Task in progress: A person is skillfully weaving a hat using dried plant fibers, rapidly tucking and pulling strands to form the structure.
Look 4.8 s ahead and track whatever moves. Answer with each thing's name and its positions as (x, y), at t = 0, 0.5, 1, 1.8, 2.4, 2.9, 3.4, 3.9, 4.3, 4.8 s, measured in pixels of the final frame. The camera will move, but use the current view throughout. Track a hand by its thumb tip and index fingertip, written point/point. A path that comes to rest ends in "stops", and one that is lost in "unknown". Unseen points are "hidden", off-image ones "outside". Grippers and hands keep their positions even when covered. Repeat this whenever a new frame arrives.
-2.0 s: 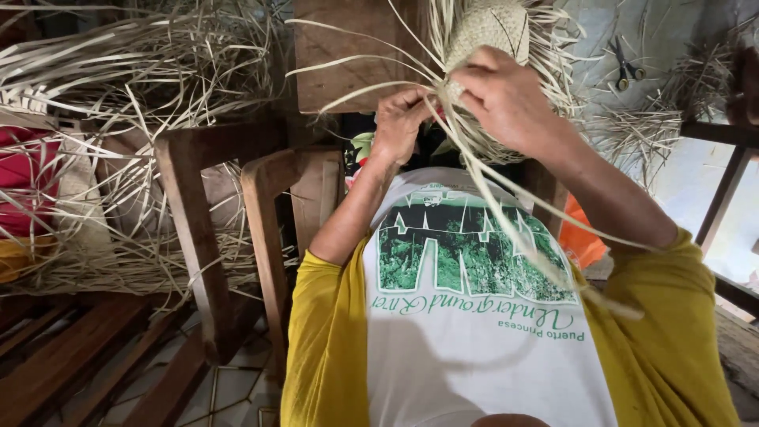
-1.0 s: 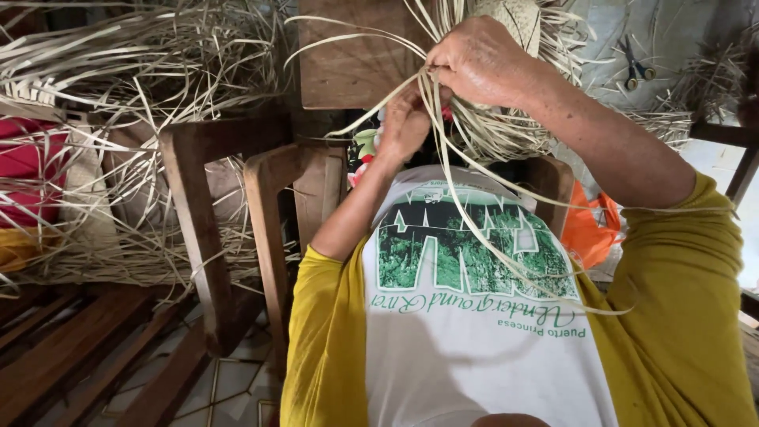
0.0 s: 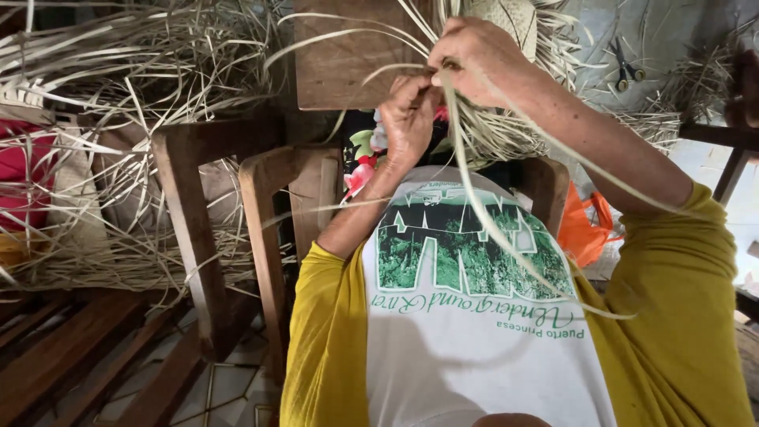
left hand: (437, 85)/(438, 80) (443, 76)/(449, 78) (449, 83)/(452, 84) (452, 87)/(450, 84) (453, 79)/(451, 72) (452, 82)/(455, 81) (442, 78)/(440, 85) (446, 76)/(429, 81) (449, 78)/(432, 91) (450, 77)/(438, 86)
right hand: (434, 79)/(433, 71) (453, 94)/(451, 84) (440, 68)/(438, 59) (435, 63)/(437, 62) (461, 77)/(468, 81) (441, 63)/(442, 56) (448, 133)/(443, 76) (473, 57)/(478, 44) (526, 31)/outside (478, 166)/(517, 151)

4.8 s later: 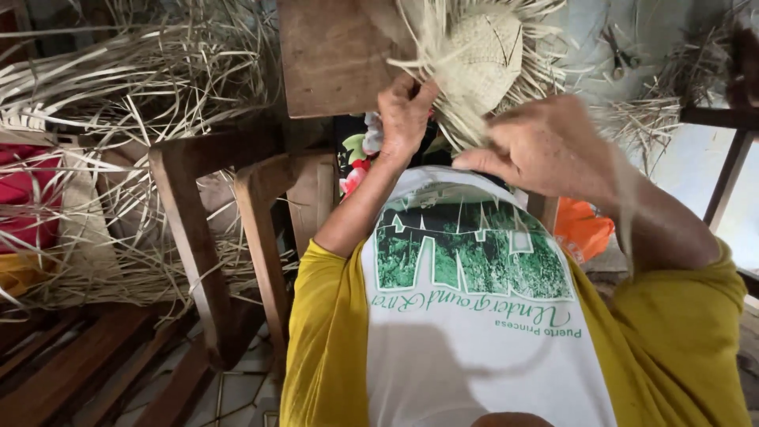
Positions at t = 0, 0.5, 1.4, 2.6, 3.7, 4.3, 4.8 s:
left hand: (440, 79)/(427, 88) (441, 77)/(415, 105) (444, 81)/(433, 103) (442, 89)/(432, 87) (450, 90)/(444, 85) (454, 90)/(449, 84) (443, 105)/(439, 94)
right hand: (469, 166)/(509, 149) (459, 103)/(465, 81) (465, 127)/(492, 108) (440, 87)/(429, 80) (440, 75)/(457, 80) (443, 60)/(448, 69) (415, 108)/(424, 118)

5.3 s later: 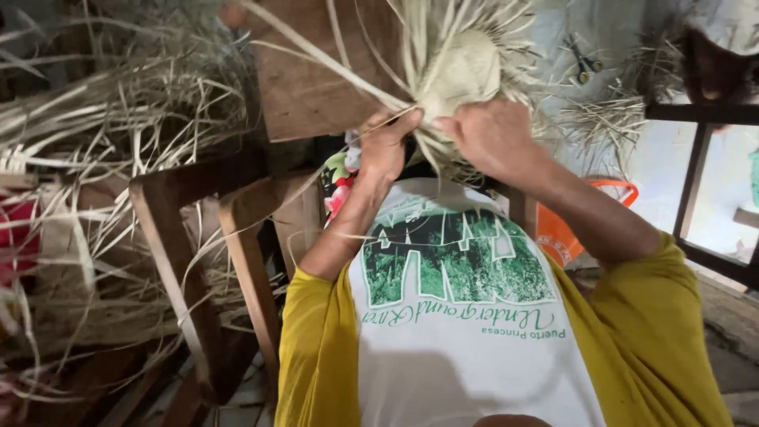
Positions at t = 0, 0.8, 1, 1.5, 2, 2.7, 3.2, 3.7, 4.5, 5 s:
partly woven straw hat: (460, 74) (453, 71) (447, 75) (441, 78) stops
left hand: (422, 113)/(412, 104) (372, 130)/(370, 133) (389, 118)/(384, 117) (402, 127)/(400, 122) (399, 126)/(401, 132) (399, 126)/(400, 132) (394, 126)/(396, 129) (398, 126)/(398, 130) stops
right hand: (437, 126)/(469, 137) (423, 131)/(437, 151) (422, 138)/(432, 155) (418, 134)/(421, 150) (426, 139)/(433, 156) (438, 119)/(436, 134) (417, 104)/(438, 82) (466, 109)/(461, 118) (415, 128)/(434, 130) (387, 120)/(392, 114)

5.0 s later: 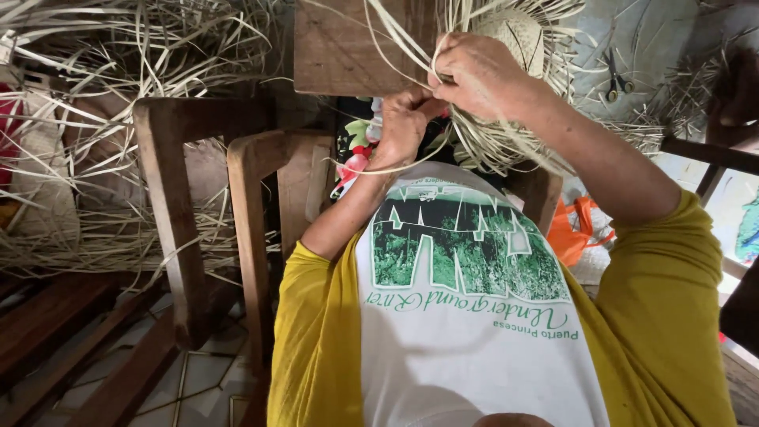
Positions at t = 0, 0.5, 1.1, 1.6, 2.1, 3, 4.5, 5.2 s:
left hand: (447, 98)/(447, 98) (442, 91)/(442, 81) (443, 93)/(444, 97) (452, 89)/(452, 88) (449, 85)/(450, 92) (451, 82)/(451, 90) (454, 89)/(450, 100) (451, 74)/(452, 82)
right hand: (434, 91)/(439, 86) (436, 85)/(446, 88) (446, 96)/(447, 92) (440, 75)/(461, 85) (443, 76)/(461, 80) (436, 70)/(441, 61) (452, 56)/(454, 66) (463, 68)/(469, 77)

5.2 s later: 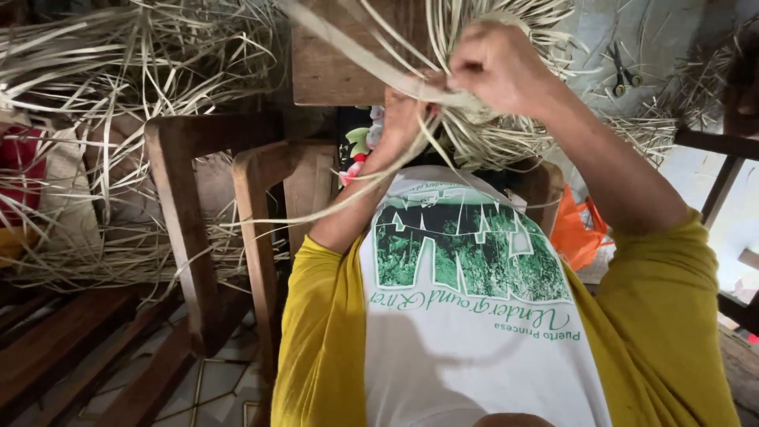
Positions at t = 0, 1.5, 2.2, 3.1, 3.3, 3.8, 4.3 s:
partly woven straw hat: (489, 65) (485, 62) (494, 62) (491, 64) (454, 59) (387, 71) (378, 88)
left hand: (443, 81)/(444, 88) (442, 78)/(425, 103) (450, 81)/(444, 98) (424, 74)/(435, 77) (414, 67)/(404, 66) (334, 64)/(338, 64) (326, 93)/(321, 61)
right hand: (453, 75)/(459, 83) (538, 26)/outside (468, 120)/(476, 121) (472, 122)/(481, 135) (450, 140)/(463, 132) (487, 83)/(481, 70) (451, 135)/(471, 134)

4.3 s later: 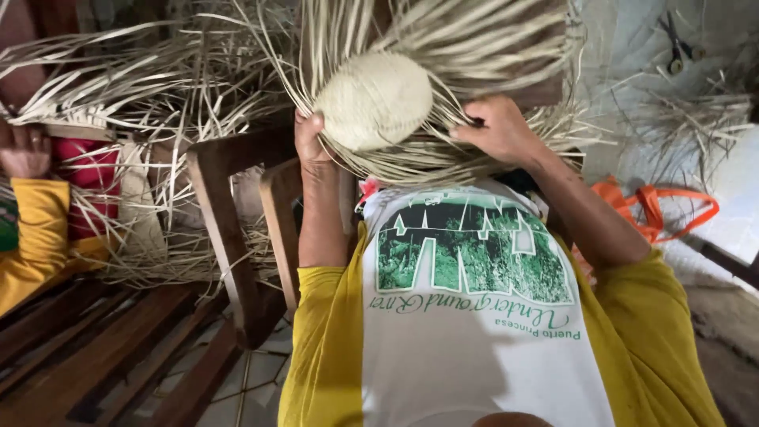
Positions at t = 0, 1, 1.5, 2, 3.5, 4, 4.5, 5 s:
partly woven straw hat: (374, 101) (386, 128) (367, 84) (372, 54) (477, 62) (480, 59) (478, 62) (484, 66)
left hand: (323, 111)/(318, 82) (345, 145)/(330, 116) (316, 90)/(328, 82) (331, 81)/(335, 90) (446, 108)/(441, 94) (455, 110)/(445, 97) stops
right hand: (452, 139)/(473, 137) (437, 171)/(453, 159) (440, 127)/(445, 130) (496, 34)/outside (443, 95)/(440, 87) (453, 89)/(449, 80) (458, 87)/(463, 85) (447, 84)/(456, 88)

